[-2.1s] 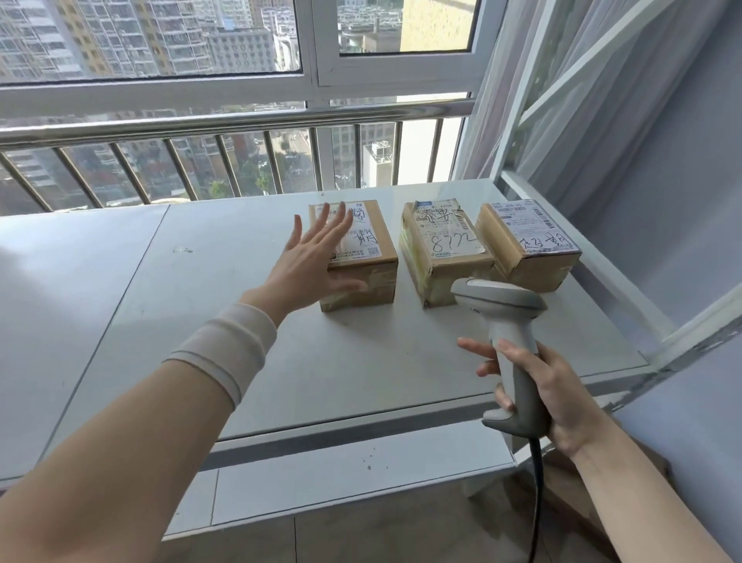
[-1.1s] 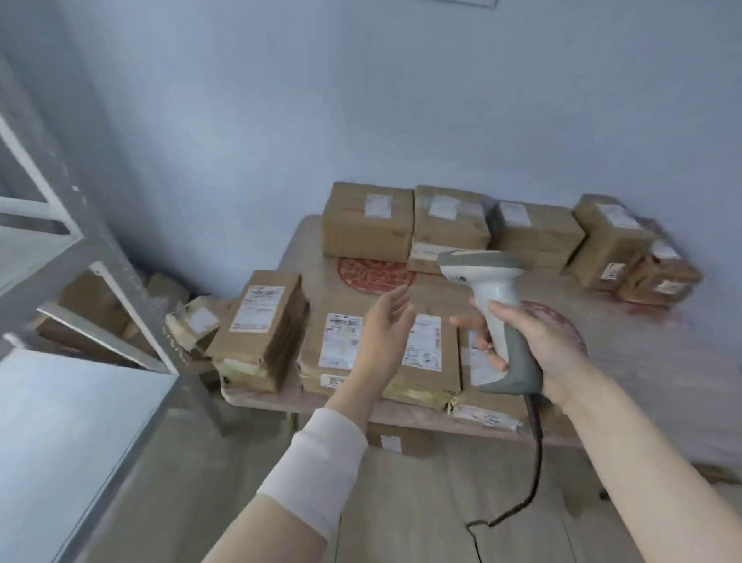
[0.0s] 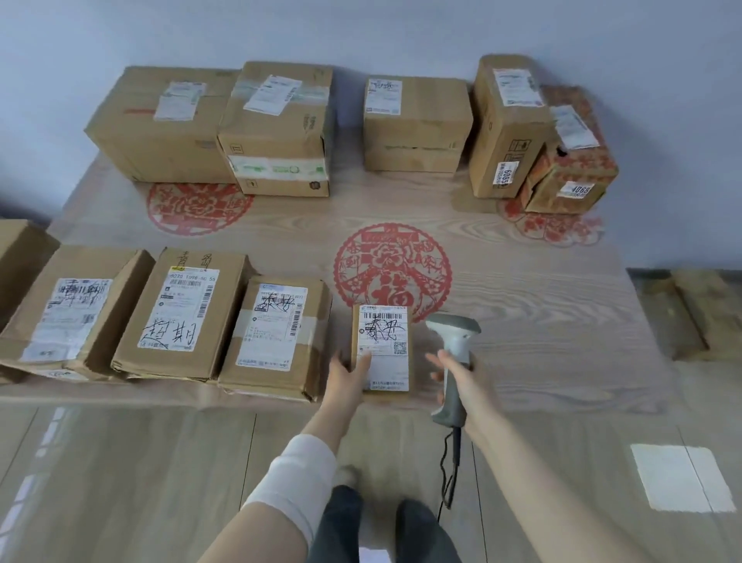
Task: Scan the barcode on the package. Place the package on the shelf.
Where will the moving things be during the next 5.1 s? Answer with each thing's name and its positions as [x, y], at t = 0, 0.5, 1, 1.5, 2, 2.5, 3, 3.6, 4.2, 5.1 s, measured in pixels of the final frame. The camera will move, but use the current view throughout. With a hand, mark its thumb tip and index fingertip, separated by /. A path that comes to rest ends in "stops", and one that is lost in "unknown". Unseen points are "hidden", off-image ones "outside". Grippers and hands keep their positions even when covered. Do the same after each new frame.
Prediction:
gray corded barcode scanner: [456, 360] [461, 349] [625, 239] [666, 215] [660, 215] [514, 235] outside outside outside outside
small cardboard box with white label: [383, 351] [402, 340] [457, 241] [475, 197] [471, 191] [357, 212] outside hidden hidden hidden
left hand: [368, 350]/[336, 346] [401, 348]/[371, 347] [454, 259]/[396, 218] [474, 214]/[397, 168] [479, 211]/[395, 164] [360, 234]/[297, 205] outside unknown
right hand: [432, 352]/[436, 355] [435, 349]/[440, 339] [589, 230]/[580, 225] [663, 180]/[565, 220] [661, 182]/[564, 215] [470, 241]/[458, 226] outside unknown

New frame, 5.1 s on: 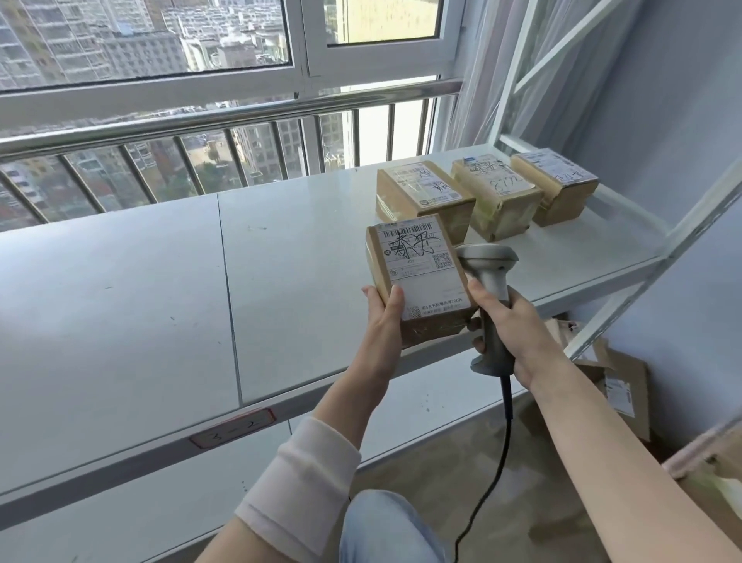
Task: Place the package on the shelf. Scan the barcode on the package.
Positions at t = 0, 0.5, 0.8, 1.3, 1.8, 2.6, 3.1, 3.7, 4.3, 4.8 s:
gray corded barcode scanner: [492, 300] [477, 293] [465, 290] [437, 285] [462, 264] [477, 253] [647, 315] outside hidden hidden
small cardboard box with white label: [419, 277] [405, 275] [395, 274] [368, 281] [370, 278] [340, 231] [326, 225] stops
left hand: [395, 285]/[370, 280] [383, 280]/[350, 276] [383, 279]/[339, 270] [363, 281]/[328, 272] [405, 303]/[384, 242] [360, 251]/[348, 203] [453, 185]/[432, 148] outside unknown
right hand: [468, 276]/[467, 292] [454, 268]/[453, 285] [441, 265]/[440, 283] [409, 265]/[410, 280] [440, 245]/[434, 259] [457, 242]/[447, 257] [618, 297]/[591, 321] outside unknown

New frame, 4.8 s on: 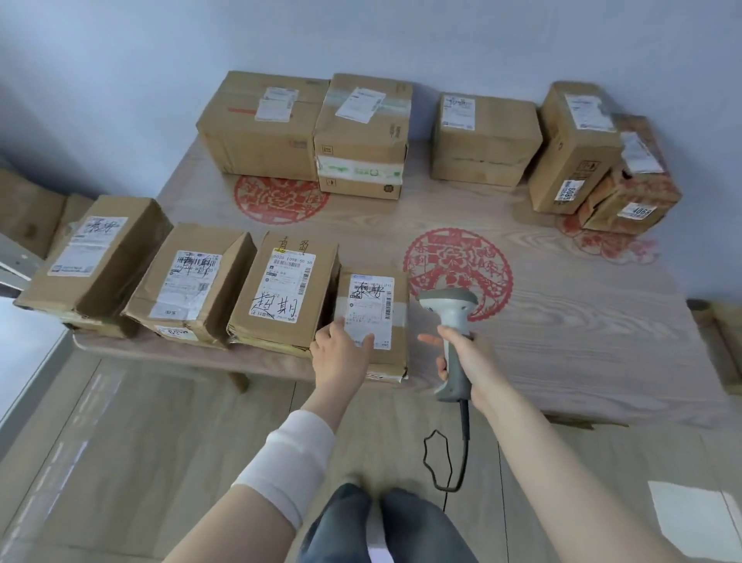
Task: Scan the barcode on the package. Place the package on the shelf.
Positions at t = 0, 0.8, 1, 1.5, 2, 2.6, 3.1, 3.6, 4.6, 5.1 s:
gray corded barcode scanner: [453, 337] [472, 324] [519, 295] [662, 189] [641, 188] [596, 196] [206, 307] outside hidden hidden
taped cardboard box marked 5144: [371, 322] [403, 304] [432, 265] [468, 189] [463, 180] [394, 193] [72, 314] outside hidden outside
left hand: [367, 332]/[335, 315] [396, 326]/[371, 333] [423, 290]/[387, 289] [474, 231]/[404, 196] [466, 222]/[400, 186] [410, 238]/[343, 219] outside/[21, 374] outside unknown
right hand: [434, 328]/[431, 330] [446, 335]/[460, 335] [490, 305]/[503, 308] [624, 164]/[595, 205] [603, 165]/[580, 197] [568, 171]/[522, 181] [143, 340]/[176, 313] outside unknown

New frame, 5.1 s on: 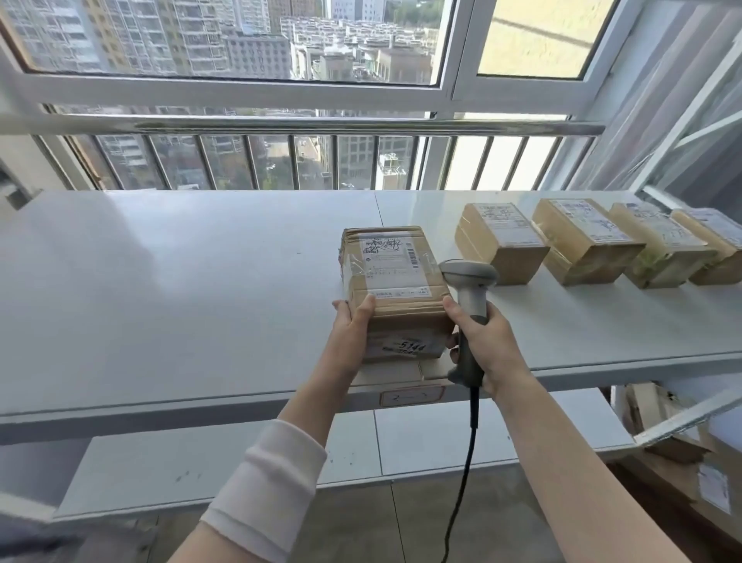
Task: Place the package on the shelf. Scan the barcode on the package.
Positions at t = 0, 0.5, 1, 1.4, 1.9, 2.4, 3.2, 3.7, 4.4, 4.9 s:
gray corded barcode scanner: [471, 313] [483, 296] [501, 294] [502, 290] [508, 293] [626, 393] outside outside hidden outside
taped cardboard box marked 5144: [394, 291] [403, 274] [403, 256] [403, 239] stops
left hand: [369, 291]/[352, 294] [387, 268]/[326, 247] [413, 289]/[412, 245] [409, 269]/[408, 230] [426, 266]/[417, 205] [557, 380]/[544, 353] [706, 534]/[697, 510] outside outside outside
right hand: [443, 293]/[452, 302] [466, 277]/[465, 285] [486, 281]/[476, 281] [487, 279]/[474, 279] [493, 284]/[484, 279] [599, 379]/[584, 369] outside outside unknown

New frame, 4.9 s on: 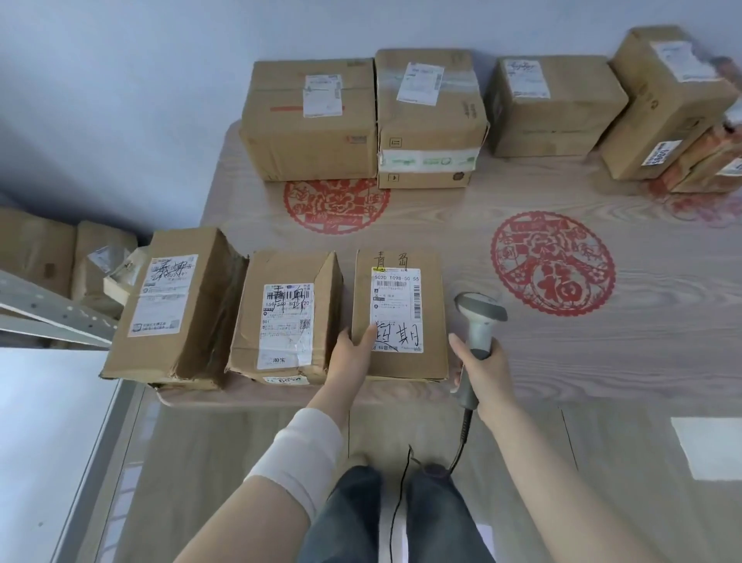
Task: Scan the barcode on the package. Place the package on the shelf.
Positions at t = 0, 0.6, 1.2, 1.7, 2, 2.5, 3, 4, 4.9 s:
gray corded barcode scanner: [477, 339] [572, 289] outside outside outside outside [87, 473] hidden hidden
cardboard box with handwriting and yellow-marked label: [400, 313] [488, 264] [535, 105] [543, 90] [537, 98] [493, 102] outside hidden hidden
left hand: [373, 323]/[353, 325] [478, 295]/[438, 290] [529, 182]/[440, 131] [544, 164]/[438, 97] [532, 172]/[432, 103] [491, 181]/[381, 125] outside unknown
right hand: [449, 336]/[461, 342] [538, 296]/[543, 295] outside/[716, 122] outside/[715, 147] outside/[730, 150] outside/[697, 78] outside/[18, 506] unknown

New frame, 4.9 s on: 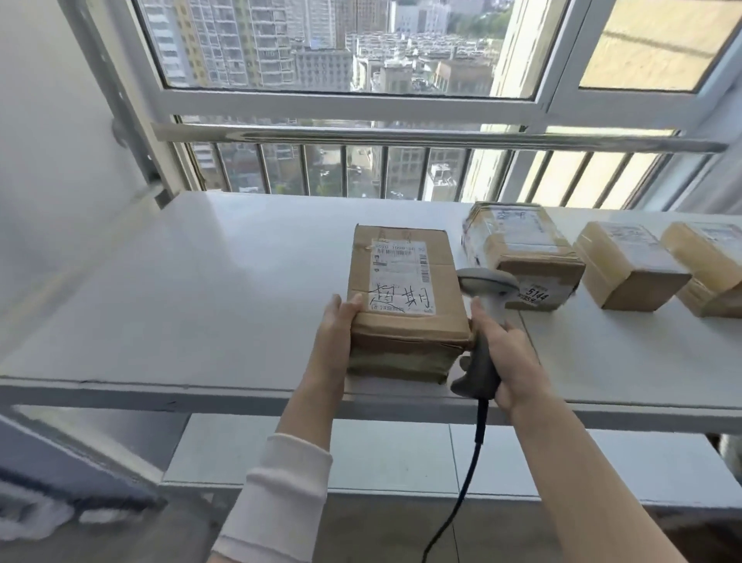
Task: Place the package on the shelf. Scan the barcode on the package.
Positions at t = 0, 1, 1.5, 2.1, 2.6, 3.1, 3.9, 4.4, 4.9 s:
gray corded barcode scanner: [486, 323] [535, 267] [550, 277] outside hidden hidden outside hidden hidden
cardboard box with handwriting and yellow-marked label: [405, 301] [412, 257] [414, 252] [472, 282] hidden hidden hidden hidden hidden
left hand: [363, 293]/[370, 296] [428, 292]/[422, 243] [430, 283]/[425, 238] outside outside outside outside unknown
right hand: [468, 295]/[465, 320] [519, 240]/[497, 258] [532, 261]/[523, 255] outside unknown

